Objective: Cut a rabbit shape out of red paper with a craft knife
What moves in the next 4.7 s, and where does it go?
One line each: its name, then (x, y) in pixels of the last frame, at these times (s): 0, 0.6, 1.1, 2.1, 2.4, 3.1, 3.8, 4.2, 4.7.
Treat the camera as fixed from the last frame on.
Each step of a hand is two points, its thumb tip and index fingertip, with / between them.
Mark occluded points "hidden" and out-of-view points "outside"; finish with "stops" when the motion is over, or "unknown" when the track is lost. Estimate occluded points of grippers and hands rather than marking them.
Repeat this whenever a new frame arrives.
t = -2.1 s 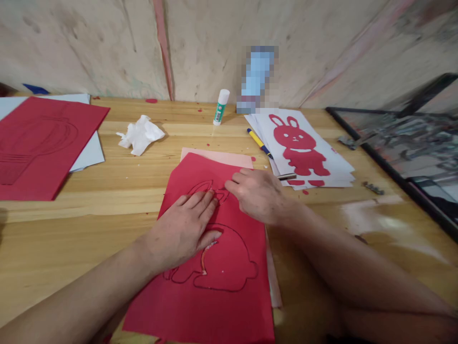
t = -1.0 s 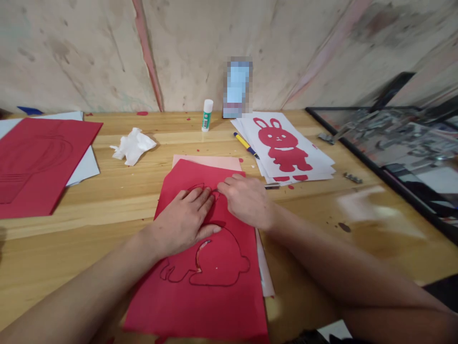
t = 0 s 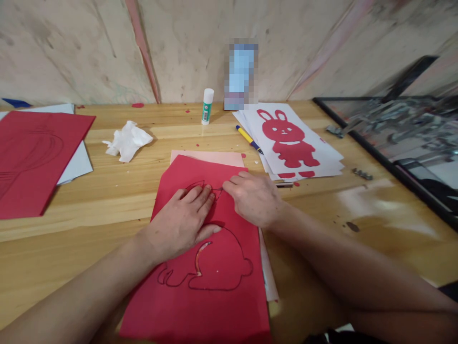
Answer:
metal craft knife: (256, 187) (260, 187) (262, 184) (239, 190) (235, 188) (241, 183) (221, 179) (218, 181) (217, 181)
left hand: (220, 229)/(214, 196) (221, 229)/(216, 196) (211, 235)/(210, 201) (211, 244)/(209, 213) (211, 245)/(209, 214) (210, 241)/(207, 214) (211, 242)/(206, 215) (211, 244)/(205, 217) (210, 245)/(207, 220)
right hand: (235, 191)/(228, 193) (238, 190)/(232, 195) (238, 185)/(236, 189) (220, 186)/(222, 195) (217, 184)/(230, 196) (217, 187)/(214, 191) (208, 188)/(203, 195) (207, 190)/(201, 198) (204, 190)/(201, 198)

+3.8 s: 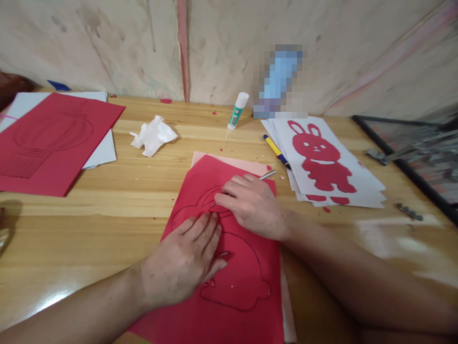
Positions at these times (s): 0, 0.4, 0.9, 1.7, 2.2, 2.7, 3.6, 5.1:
right hand: (230, 197)/(222, 203) (228, 199)/(220, 206) (226, 199)/(219, 206) (225, 198)/(219, 206) (224, 198)/(220, 205) (219, 200)/(219, 207) (225, 196)/(223, 204) (223, 198)/(220, 207)

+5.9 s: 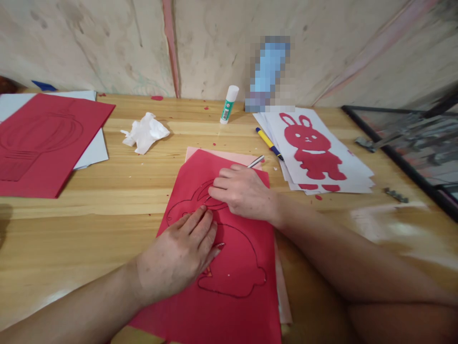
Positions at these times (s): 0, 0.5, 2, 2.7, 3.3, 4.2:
metal craft knife: (236, 179) (239, 177) (252, 175) (253, 178) (253, 179) (259, 181)
left hand: (220, 248)/(218, 226) (219, 248)/(218, 226) (219, 248)/(219, 226) (219, 245)/(223, 217) (222, 244)/(224, 209) (221, 244)/(221, 209)
right hand: (221, 190)/(217, 197) (221, 189)/(218, 196) (234, 189)/(226, 193) (231, 190)/(226, 194) (232, 190)/(227, 193) (240, 190)/(233, 193)

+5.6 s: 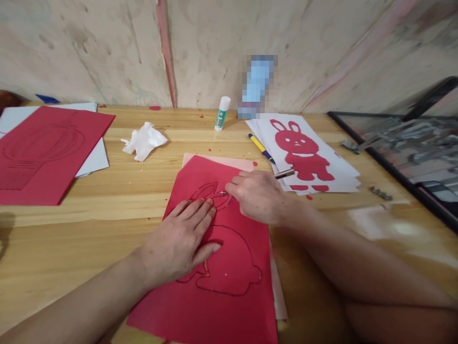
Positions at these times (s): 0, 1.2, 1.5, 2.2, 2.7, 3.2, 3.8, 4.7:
metal craft knife: (258, 183) (258, 183) (249, 190) (238, 202) (240, 204) (242, 206) (241, 205) (246, 203)
left hand: (218, 245)/(218, 212) (215, 242)/(215, 220) (216, 253)/(215, 225) (219, 255)/(209, 226) (219, 252)/(208, 228) (219, 250)/(209, 228) (219, 251)/(209, 232) (219, 250)/(211, 224)
right hand: (240, 193)/(233, 196) (240, 194)/(238, 198) (230, 199)/(229, 206) (220, 208)/(214, 213) (217, 210)/(213, 213) (213, 212)/(212, 215) (213, 214)/(214, 217) (221, 209)/(220, 215)

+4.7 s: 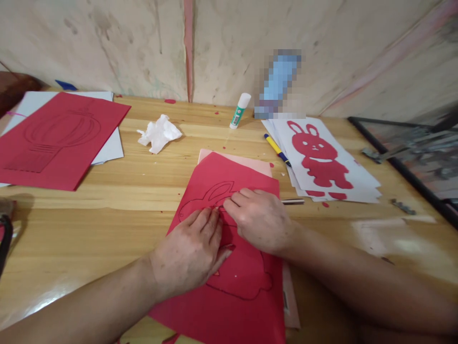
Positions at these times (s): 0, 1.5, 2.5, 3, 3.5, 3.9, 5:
metal craft knife: (262, 204) (262, 205) (266, 196) (266, 195) (266, 194) (266, 187) (268, 184)
left hand: (233, 249)/(223, 222) (233, 248)/(225, 221) (231, 248)/(228, 218) (232, 249)/(235, 221) (233, 248)/(235, 221) (232, 248)/(234, 221) (238, 250)/(243, 217)
right hand: (235, 208)/(232, 214) (235, 207)/(232, 212) (245, 203)/(238, 206) (244, 203)/(237, 205) (246, 200)/(239, 205) (249, 196)/(243, 203) (252, 195)/(244, 201)

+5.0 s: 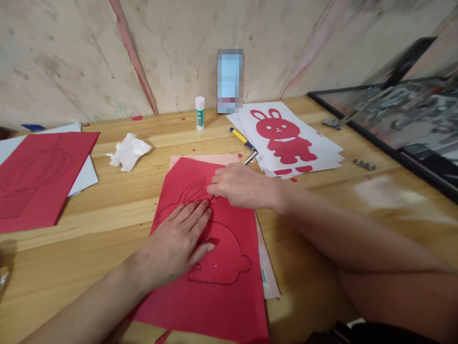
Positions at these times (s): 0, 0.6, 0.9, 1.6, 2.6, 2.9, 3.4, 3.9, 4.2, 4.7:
metal craft knife: (233, 176) (236, 176) (237, 175) (238, 173) (229, 191) (227, 194) (227, 197) (231, 196) (232, 190) (231, 186)
left hand: (213, 243)/(215, 212) (214, 239)/(214, 211) (214, 239)/(214, 211) (214, 239)/(214, 211) (209, 242)/(205, 221) (209, 243)/(203, 222) (210, 242)/(203, 223) (211, 244)/(202, 221) (209, 243)/(204, 223) (171, 199)/(167, 183)
right hand: (220, 190)/(217, 196) (225, 188)/(223, 197) (225, 186)/(226, 195) (227, 184)/(227, 193) (212, 198)/(210, 205) (210, 201)/(208, 207) (212, 203)/(207, 209) (211, 204)/(207, 208) (217, 199)/(212, 204) (208, 194)/(205, 186)

